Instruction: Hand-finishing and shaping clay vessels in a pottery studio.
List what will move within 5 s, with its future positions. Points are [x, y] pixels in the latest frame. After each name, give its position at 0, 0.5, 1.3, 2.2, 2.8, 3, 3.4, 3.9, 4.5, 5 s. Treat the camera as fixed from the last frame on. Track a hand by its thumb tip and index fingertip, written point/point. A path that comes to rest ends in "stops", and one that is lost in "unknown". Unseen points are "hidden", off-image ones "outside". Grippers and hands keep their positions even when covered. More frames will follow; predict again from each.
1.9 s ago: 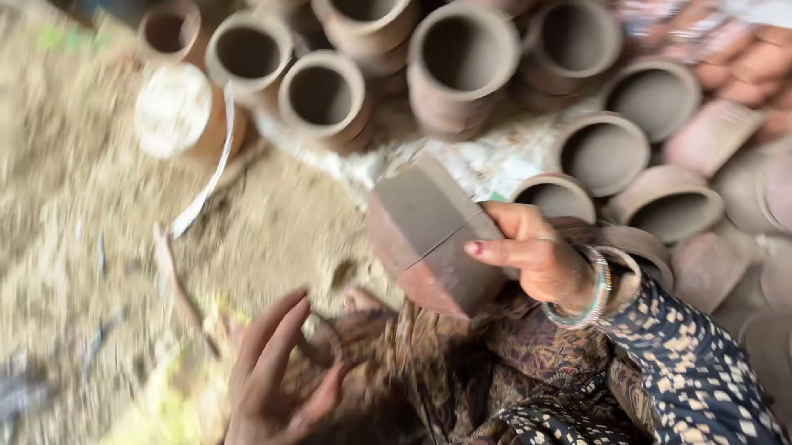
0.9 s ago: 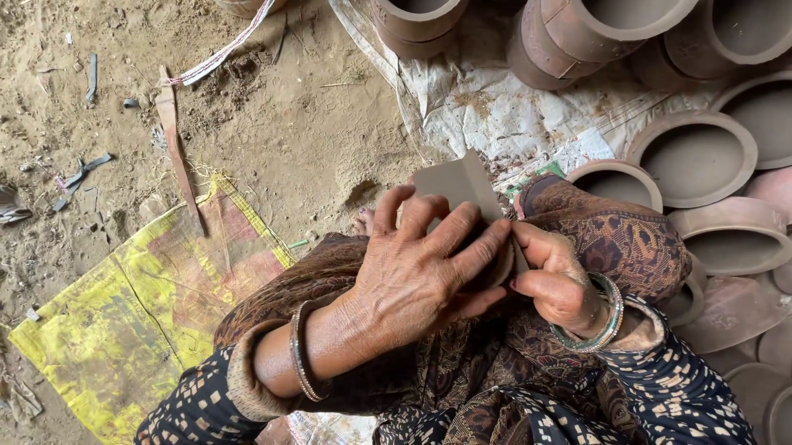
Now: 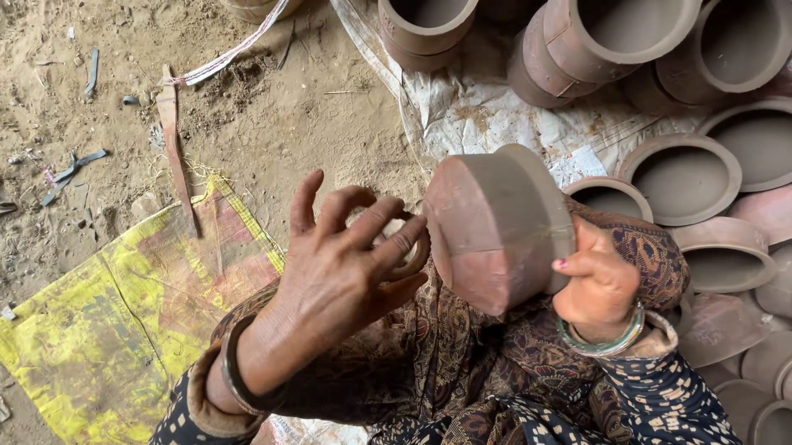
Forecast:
unfired clay pot: [497, 230] [508, 227] [502, 229] [462, 283] [455, 228] [468, 233] [444, 240] [457, 216] [445, 210] [450, 247]
ring-shaped scraping tool: [401, 245] [478, 260] [451, 254] [489, 242] [347, 131] [371, 133] [418, 136] [459, 264] [463, 260] [384, 263]
left hand: [435, 288]/[438, 223] [478, 302]/[505, 245] [463, 287]/[472, 222] [474, 265]/[508, 215] [347, 124]/[349, 97] [401, 158]/[427, 162] [407, 149]/[388, 84] [462, 303]/[477, 210] [464, 309]/[484, 236] [409, 304]/[397, 229]
right hand: [570, 262]/[534, 213] [583, 258]/[542, 210] [567, 260]/[532, 220] [512, 307]/[471, 275] [504, 278]/[475, 241] [494, 305]/[479, 253] [502, 245]/[475, 232] [471, 303]/[454, 263] [469, 293]/[451, 251] [479, 294]/[458, 250]

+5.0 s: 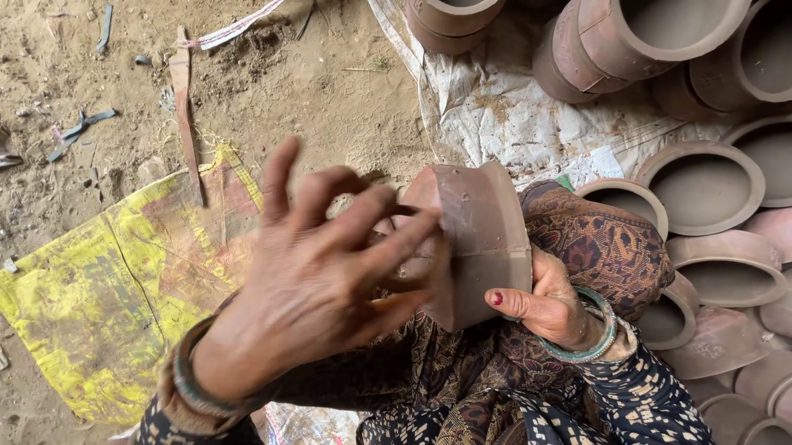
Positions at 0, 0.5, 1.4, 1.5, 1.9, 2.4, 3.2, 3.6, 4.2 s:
unfired clay pot: [470, 244] [477, 245] [525, 248] stops
ring-shaped scraping tool: [411, 252] [399, 238] [505, 259] [491, 255] [496, 272] [440, 242] [494, 263] [471, 265] [485, 268]
left hand: [431, 297]/[429, 218] [427, 287]/[433, 217] [501, 310]/[543, 236] [486, 306]/[529, 235] [486, 317]/[528, 246] [438, 285]/[465, 216] [496, 310]/[526, 238] [470, 304]/[509, 249] [483, 313]/[520, 257]
right hand: [496, 294]/[477, 247] [511, 280]/[494, 245] [581, 262]/[550, 231] [583, 261]/[556, 232] [571, 264]/[544, 233] [607, 259]/[577, 221] [587, 263]/[563, 222] [580, 264]/[560, 230] [577, 263]/[557, 230]

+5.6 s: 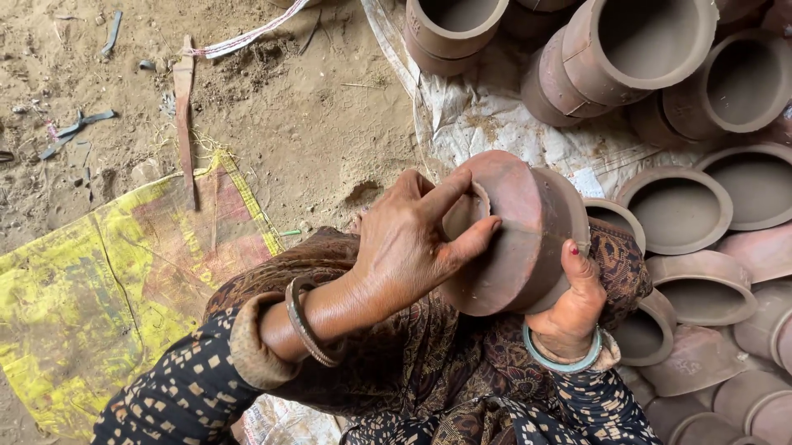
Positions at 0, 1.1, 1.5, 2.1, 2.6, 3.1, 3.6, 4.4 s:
unfired clay pot: [515, 232] [504, 223] [510, 220] [479, 244] [465, 222] [476, 206] [483, 231] [492, 229]
ring-shaped scraping tool: [463, 213] [472, 271] [495, 270] [388, 175] [385, 99] [423, 158] [468, 230] [477, 229]
left hand: [490, 228]/[470, 175] [480, 310]/[495, 251] [504, 311]/[517, 248] [372, 149]/[393, 149] [400, 101]/[384, 65] [477, 281]/[500, 220] [471, 272]/[472, 174] [475, 259]/[485, 193]
right hand: [574, 244]/[550, 211] [585, 226]/[547, 194] [586, 224]/[548, 196] [543, 296]/[532, 260] [529, 241]/[498, 208] [533, 224]/[494, 202] [539, 236]/[495, 217] [541, 233]/[506, 211]

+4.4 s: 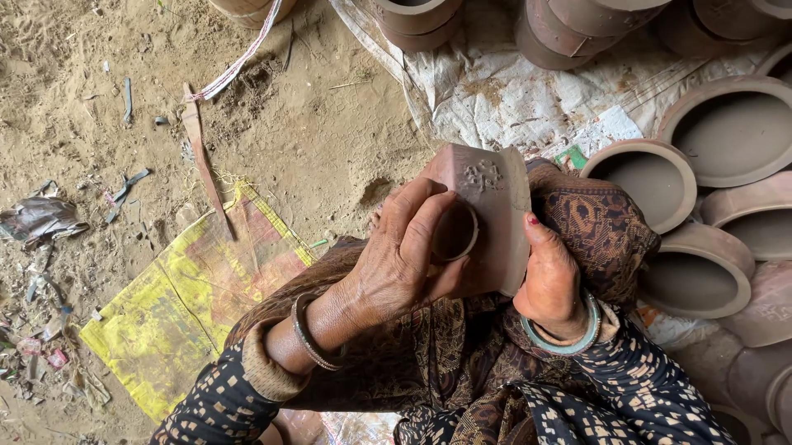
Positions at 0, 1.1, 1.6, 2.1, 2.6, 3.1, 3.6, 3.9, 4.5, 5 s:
unfired clay pot: [483, 220] [477, 217] [475, 213] [476, 213] [475, 215] [475, 213] [456, 219] [464, 225] [499, 200] [505, 175]
ring-shaped scraping tool: [450, 230] [432, 242] [452, 262] [454, 255] [453, 254] [453, 254] [367, 125] [371, 139] [381, 177] [447, 184]
left hand: [458, 259]/[447, 192] [446, 280]/[430, 199] [461, 282]/[464, 229] [461, 283]/[464, 220] [467, 279]/[467, 217] [466, 280]/[468, 217] [375, 137]/[361, 105] [398, 126]/[414, 124] [425, 197]/[384, 127] [486, 197]/[452, 151]
right hand: [535, 217]/[496, 197] [534, 207]/[489, 190] [532, 201]/[487, 186] [531, 202]/[489, 188] [529, 202]/[487, 187] [532, 199]/[489, 183] [521, 241]/[486, 211] [509, 296]/[509, 242] [593, 201]/[554, 161] [560, 189]/[531, 145]

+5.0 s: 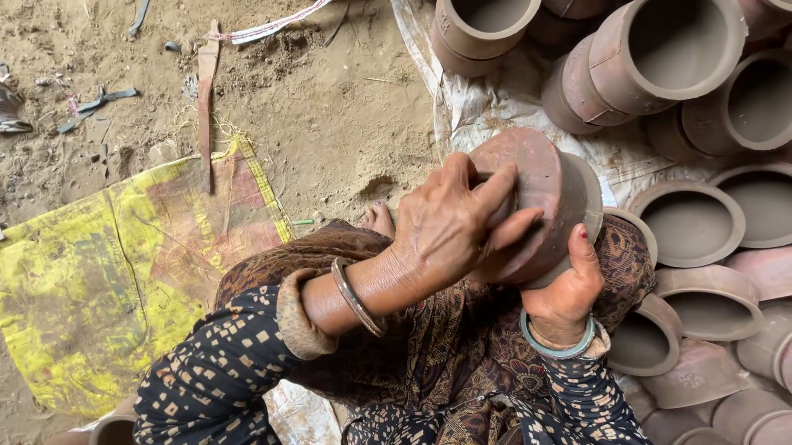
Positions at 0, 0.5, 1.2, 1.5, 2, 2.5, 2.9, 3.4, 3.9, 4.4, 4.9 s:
unfired clay pot: [532, 208] [525, 205] [526, 218] [516, 238] [523, 250] [504, 240] [518, 233] [512, 209] [515, 208] [520, 219] [549, 249]
ring-shaped scraping tool: [497, 200] [464, 236] [464, 204] [464, 187] [430, 185] [451, 126] [461, 175] [492, 243] [495, 257] [408, 220] [487, 218]
left hand: [532, 219]/[508, 173] [489, 270]/[489, 212] [544, 328]/[564, 264] [498, 211]/[488, 161] [410, 162]/[437, 172] [465, 133]/[443, 84] [498, 176]/[471, 149] [526, 272]/[507, 215] [525, 293]/[513, 229] [451, 271]/[448, 209] [501, 273]/[529, 214]
right hand: [584, 228]/[557, 187] [614, 218]/[578, 182] [610, 254]/[564, 220] [590, 255]/[558, 220] [569, 313]/[547, 268] [596, 251]/[559, 217] [600, 261]/[568, 215] [594, 232]/[558, 195] [604, 227]/[566, 192] [610, 222]/[576, 189] [641, 229]/[605, 179]

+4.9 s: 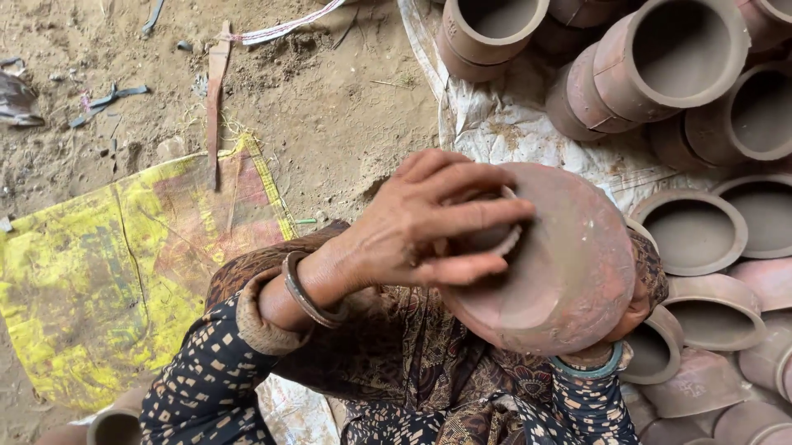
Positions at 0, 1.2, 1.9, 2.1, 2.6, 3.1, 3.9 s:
unfired clay pot: [542, 257] [559, 201] [565, 197] [566, 196] [553, 224] [506, 258] [471, 280]
ring-shaped scraping tool: [488, 225] [521, 261] [526, 254] [520, 263] [437, 158] [447, 134] [373, 301]
left hand: [499, 280]/[529, 222] [542, 292]/[531, 217] [553, 286]/[520, 210] [546, 294]/[515, 226] [428, 150]/[429, 136] [406, 124]/[425, 79] [386, 318]/[370, 263]
right hand: [632, 241]/[598, 191] [649, 219]/[620, 177] [659, 226]/[630, 184] [660, 223]/[631, 182] [651, 221]/[613, 180] [613, 222]/[547, 195] [531, 304]/[524, 215]

